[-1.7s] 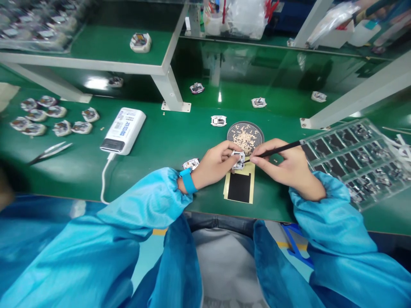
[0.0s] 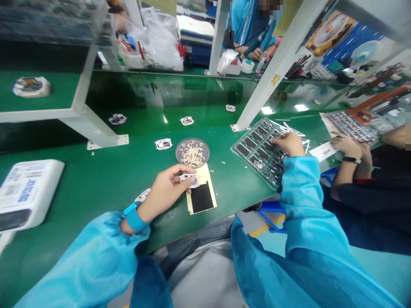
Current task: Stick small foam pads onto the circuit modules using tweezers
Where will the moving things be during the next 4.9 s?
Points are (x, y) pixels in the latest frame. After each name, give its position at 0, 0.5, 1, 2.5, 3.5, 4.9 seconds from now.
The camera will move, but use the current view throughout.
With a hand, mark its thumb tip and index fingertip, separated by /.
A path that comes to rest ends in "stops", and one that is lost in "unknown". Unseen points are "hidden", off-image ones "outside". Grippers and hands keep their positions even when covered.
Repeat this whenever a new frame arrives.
black tweezers: (264, 131) (230, 134) (204, 160) (204, 157) (203, 158) (197, 166)
white plastic module housing: (189, 180) (186, 182) (182, 167) (185, 166) (187, 166) (182, 169)
small circuit board: hidden (220, 136) (185, 168) (185, 165) (187, 166) (184, 170)
left hand: (197, 179)/(195, 173) (195, 173)/(191, 175) (178, 163)/(185, 158) (193, 172)/(189, 157) (192, 170)/(193, 162) (186, 171)/(192, 162)
right hand: (270, 142)/(278, 143) (221, 142)/(225, 140) (193, 169)/(199, 176) (191, 166)/(194, 158) (186, 166)/(194, 167) (194, 171)/(192, 167)

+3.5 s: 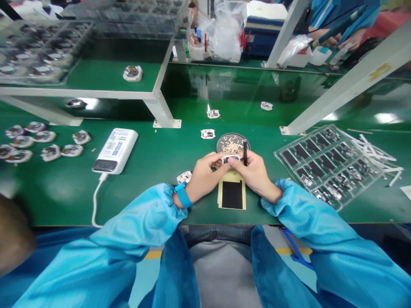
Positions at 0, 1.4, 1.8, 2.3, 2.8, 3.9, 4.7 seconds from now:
black tweezers: (245, 155) (238, 162) (237, 164) (236, 162) (238, 162) (276, 146) (253, 156)
white plastic module housing: (231, 160) (225, 162) (222, 163) (221, 163) (225, 162) (211, 103) (211, 103)
white plastic module housing: (214, 114) (214, 114) (214, 114) (214, 114) (214, 114) hidden (227, 167)
small circuit board: (231, 160) (226, 163) (223, 163) (222, 163) (225, 162) (211, 102) (211, 102)
left hand: (231, 164)/(233, 157) (225, 164)/(232, 157) (227, 165)/(233, 160) (225, 165)/(232, 161) (225, 164)/(232, 159) (207, 109)/(196, 99) (227, 173)/(229, 159)
right hand: (228, 159)/(233, 162) (233, 166)/(232, 162) (232, 168)/(232, 163) (231, 167)/(232, 165) (233, 167)/(232, 163) (272, 141)/(260, 148) (247, 161)/(249, 158)

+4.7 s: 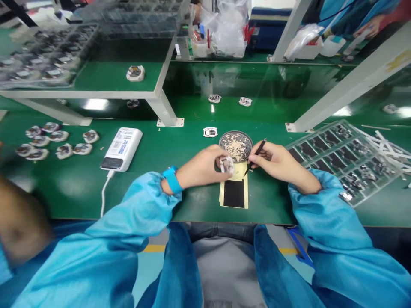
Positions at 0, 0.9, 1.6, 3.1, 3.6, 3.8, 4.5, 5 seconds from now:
black tweezers: (256, 154) (265, 157) (254, 161) (252, 165) (259, 163) (279, 154) (379, 138) (377, 141)
white plastic module housing: (227, 165) (223, 171) (222, 172) (220, 173) (221, 173) (227, 169) (218, 161) (214, 167)
left hand: (229, 171)/(231, 157) (234, 182)/(237, 165) (227, 172)/(234, 167) (228, 171)/(234, 167) (229, 171)/(235, 166) (229, 168)/(234, 160) (228, 161)/(224, 151) (229, 158)/(227, 160)
right hand: (249, 159)/(252, 157) (257, 160)/(262, 154) (243, 170)/(248, 165) (243, 174)/(246, 167) (251, 169)/(255, 163) (274, 151)/(272, 157) (361, 148)/(370, 146) (363, 151)/(371, 149)

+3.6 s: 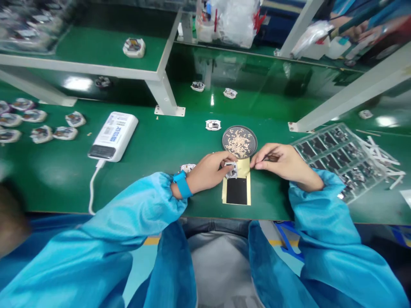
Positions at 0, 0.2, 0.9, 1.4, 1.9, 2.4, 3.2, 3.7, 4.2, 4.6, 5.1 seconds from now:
black tweezers: (265, 160) (284, 152) (371, 142) (369, 145) (277, 136) (251, 151) (250, 150) (251, 149) (252, 149) (253, 148) (249, 152)
white plastic module housing: (231, 169) (229, 166) (222, 155) (226, 160) (226, 158) (226, 153) (229, 154) (231, 155) (232, 153) (232, 155) (232, 157)
small circuit board: hidden hidden hidden hidden (267, 141) (228, 154) (230, 154) stops
left hand: (232, 167)/(237, 162) (232, 164)/(238, 155) (233, 157)/(228, 146) (235, 154)/(231, 156) (228, 151)/(233, 150) (225, 162)/(233, 143) (232, 162)/(236, 144) (231, 160)/(237, 144) (236, 161)/(234, 144) (228, 150)/(235, 144) (234, 162)/(238, 150)
right hand: (257, 166)/(259, 160) (280, 149)/(276, 155) (354, 150)/(362, 150) (355, 153)/(362, 153) (274, 144)/(280, 137) (234, 159)/(237, 165) (234, 158)/(236, 164) (235, 155)/(238, 164) (232, 159)/(239, 151) (234, 154)/(238, 150) (230, 160)/(231, 157)

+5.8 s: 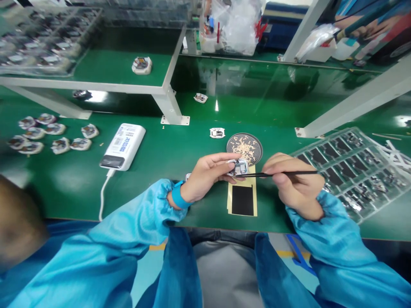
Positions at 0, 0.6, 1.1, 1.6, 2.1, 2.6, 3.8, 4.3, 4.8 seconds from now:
black tweezers: (275, 174) (270, 179) (270, 183) (269, 164) (258, 164) (261, 161) (264, 153) (268, 160) (267, 162)
white plastic module housing: (239, 168) (233, 164) (233, 165) (234, 167) (233, 166) (235, 166) (223, 110) (213, 102) (213, 102)
small circuit board: (240, 168) (234, 164) (233, 165) (235, 167) (233, 166) (235, 166) (223, 110) (213, 101) (213, 101)
left hand: (237, 165)/(241, 155) (235, 162)/(239, 152) (238, 166)/(239, 153) (239, 167)/(240, 156) (239, 169)/(238, 161) (235, 167)/(238, 161) (220, 111)/(219, 106) unknown
right hand: (273, 176)/(268, 172) (259, 182)/(257, 178) (258, 185)/(255, 184) (251, 165)/(252, 159) (238, 169)/(244, 169) (240, 165)/(241, 158) (252, 151)/(251, 150) (272, 148)/(258, 158) (258, 170)/(260, 167)

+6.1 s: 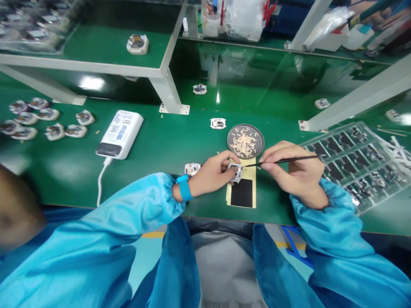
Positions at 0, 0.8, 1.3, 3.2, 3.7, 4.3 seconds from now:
black tweezers: (281, 161) (271, 165) (274, 160) hidden (253, 165) (251, 154)
white plastic module housing: (235, 172) (234, 172) (235, 170) (227, 169) (225, 165) (228, 157)
small circuit board: hidden hidden hidden hidden (236, 163) (233, 155)
left hand: (240, 171)/(239, 165) (239, 169)/(237, 164) (240, 166)/(240, 162) (240, 168)/(238, 160) (236, 157)/(236, 151) (236, 162)/(239, 145)
right hand: (261, 166)/(267, 163) (254, 170)/(254, 167) (258, 169)/(261, 164) unknown

